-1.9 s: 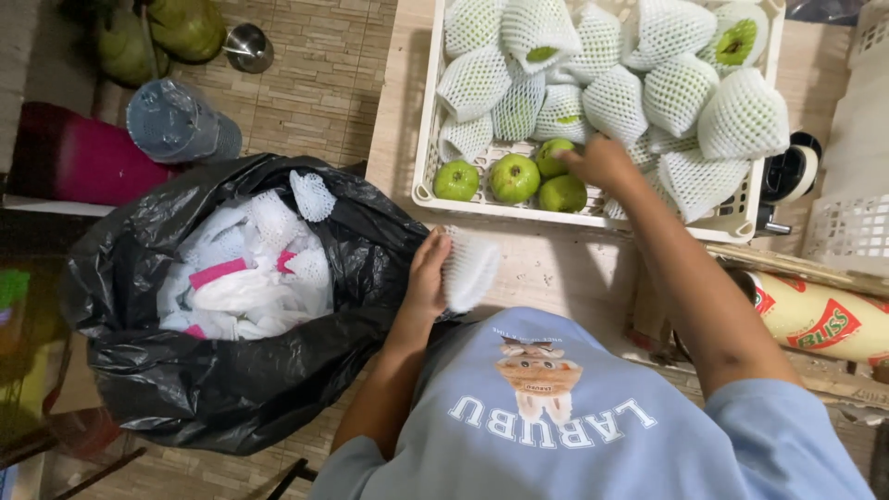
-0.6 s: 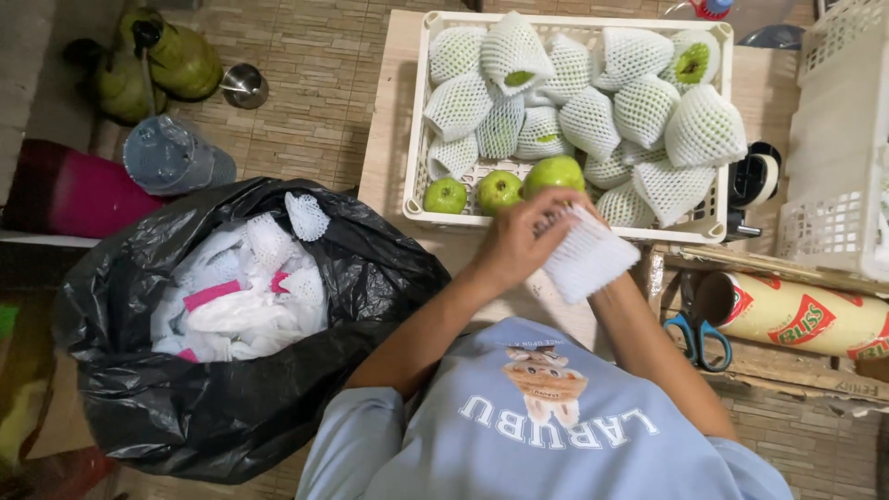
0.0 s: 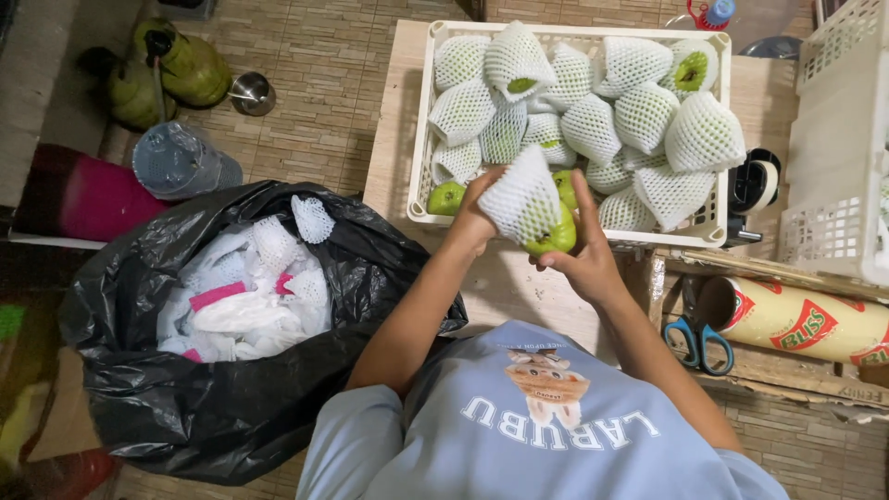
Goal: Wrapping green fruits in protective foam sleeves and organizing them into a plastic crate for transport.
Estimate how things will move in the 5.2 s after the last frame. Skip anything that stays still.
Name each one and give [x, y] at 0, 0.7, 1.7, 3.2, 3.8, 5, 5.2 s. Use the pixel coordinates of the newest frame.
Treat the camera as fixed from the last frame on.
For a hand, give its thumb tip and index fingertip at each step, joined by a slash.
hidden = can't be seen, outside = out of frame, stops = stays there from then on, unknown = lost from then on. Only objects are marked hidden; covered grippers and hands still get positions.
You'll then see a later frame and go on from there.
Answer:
green guava: [550, 226] [562, 234] [601, 226] [590, 221] [574, 225] [555, 206] [552, 203]
white foam net sleeve: [522, 197] [519, 207] [579, 184] [583, 217] [559, 236] [557, 208] [558, 203]
left hand: [525, 197]/[524, 180] [493, 203]/[490, 193] [545, 192]/[553, 182] [596, 272]/[596, 267] [545, 191]/[545, 189] [568, 223]/[526, 173] [577, 231]/[518, 175]
right hand: [542, 260]/[578, 171] [551, 272]/[571, 198] [609, 259]/[622, 184] [625, 223]/[606, 193] [580, 249]/[582, 209] [560, 241]/[587, 202] [564, 229]/[585, 212]

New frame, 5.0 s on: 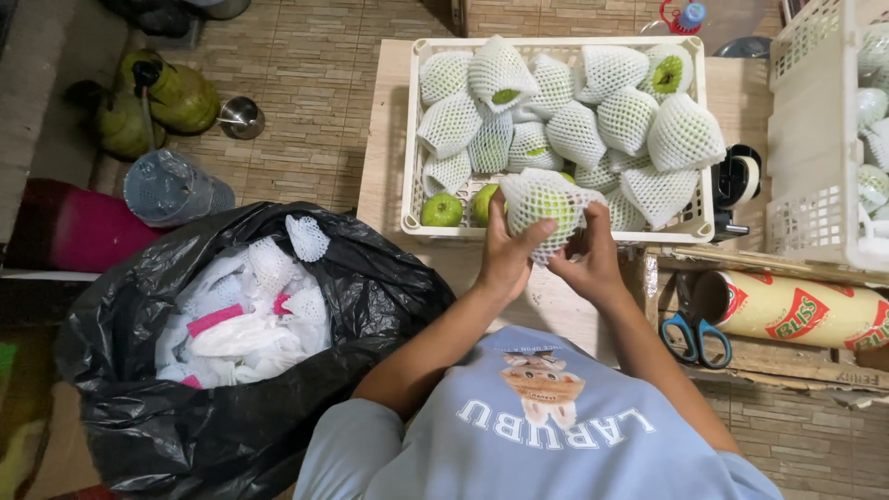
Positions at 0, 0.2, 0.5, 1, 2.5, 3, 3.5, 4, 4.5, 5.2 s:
green guava: [546, 211] [543, 208] [544, 216] [563, 212] [516, 200] [531, 194] [527, 190] [526, 186] [534, 197] [521, 197]
white foam net sleeve: [547, 212] [548, 208] [548, 219] [570, 220] [535, 191] [552, 188] [546, 190] [545, 187] [553, 199] [542, 199]
blue and black scissors: [690, 325] [690, 325] [690, 325] hidden [771, 368] [623, 331] [586, 274] [578, 260] [578, 265] [573, 279]
left hand: [560, 227]/[515, 181] [568, 234]/[507, 182] [536, 203]/[525, 186] [560, 226]/[540, 194] [518, 193]/[519, 177] [543, 185]/[523, 167] [548, 200]/[521, 160] [546, 196]/[522, 158] [554, 212]/[531, 169] [544, 209]/[523, 168]
right hand: [553, 245]/[577, 205] [556, 233]/[575, 215] [536, 237]/[573, 218] [552, 237]/[589, 213] [763, 366]/[766, 351] [643, 395]/[606, 291] [599, 339]/[569, 253] [575, 277]/[566, 254] [576, 293]/[563, 253] [583, 310]/[555, 270]

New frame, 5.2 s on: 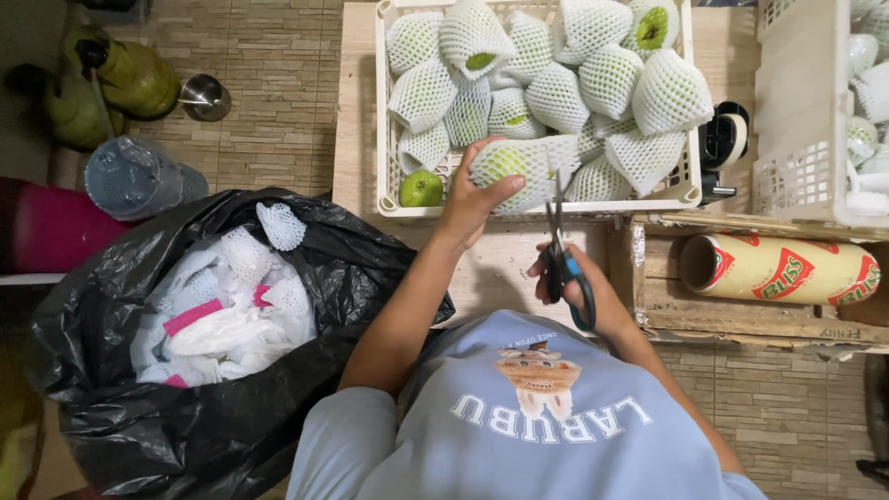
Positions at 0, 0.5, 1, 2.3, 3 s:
green guava: [501, 171] [514, 186] [512, 176] [500, 179] [500, 188]
white foam net sleeve: [524, 172] [536, 190] [533, 180] [507, 181] [508, 191]
blue and black scissors: [560, 254] [560, 250] [559, 237] [555, 252] [604, 261]
left hand: [526, 183]/[503, 139] [534, 202]/[516, 151] [533, 193]/[515, 147] [524, 203]/[494, 144] [517, 202]/[502, 152]
right hand: [571, 287]/[541, 245] [558, 283]/[539, 232] [548, 257]/[538, 237] [542, 266]/[538, 260] [587, 268]/[584, 272]

